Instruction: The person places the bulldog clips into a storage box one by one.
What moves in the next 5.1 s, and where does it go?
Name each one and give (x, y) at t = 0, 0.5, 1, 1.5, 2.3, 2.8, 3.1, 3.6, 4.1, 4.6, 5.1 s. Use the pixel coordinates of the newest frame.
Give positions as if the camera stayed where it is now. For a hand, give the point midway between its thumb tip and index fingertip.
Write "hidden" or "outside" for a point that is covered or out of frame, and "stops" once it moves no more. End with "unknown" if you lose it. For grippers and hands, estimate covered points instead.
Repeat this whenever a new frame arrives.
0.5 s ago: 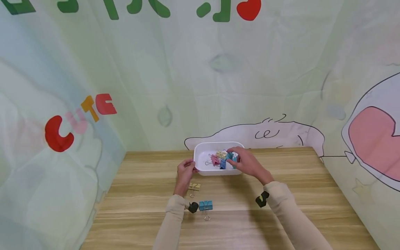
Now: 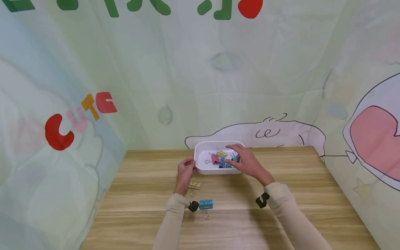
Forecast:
large blue bulldog clip: (206, 206) (206, 206) (206, 206) (206, 206) (206, 206) (206, 207) (207, 202) (209, 184) (211, 163) (213, 155) (212, 165)
right hand: (217, 154) (209, 166) (204, 186) (201, 200) (199, 203) (200, 204) (200, 199) (203, 182) (205, 162) (206, 156) (203, 153)

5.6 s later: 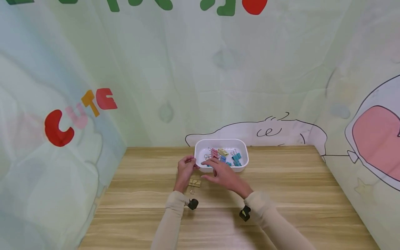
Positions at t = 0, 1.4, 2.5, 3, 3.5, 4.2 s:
large yellow bulldog clip: (195, 184) (196, 186) (208, 185) (214, 173) (224, 154) (226, 146)
right hand: (194, 170) (192, 184) (204, 185) (209, 174) (217, 155) (220, 147)

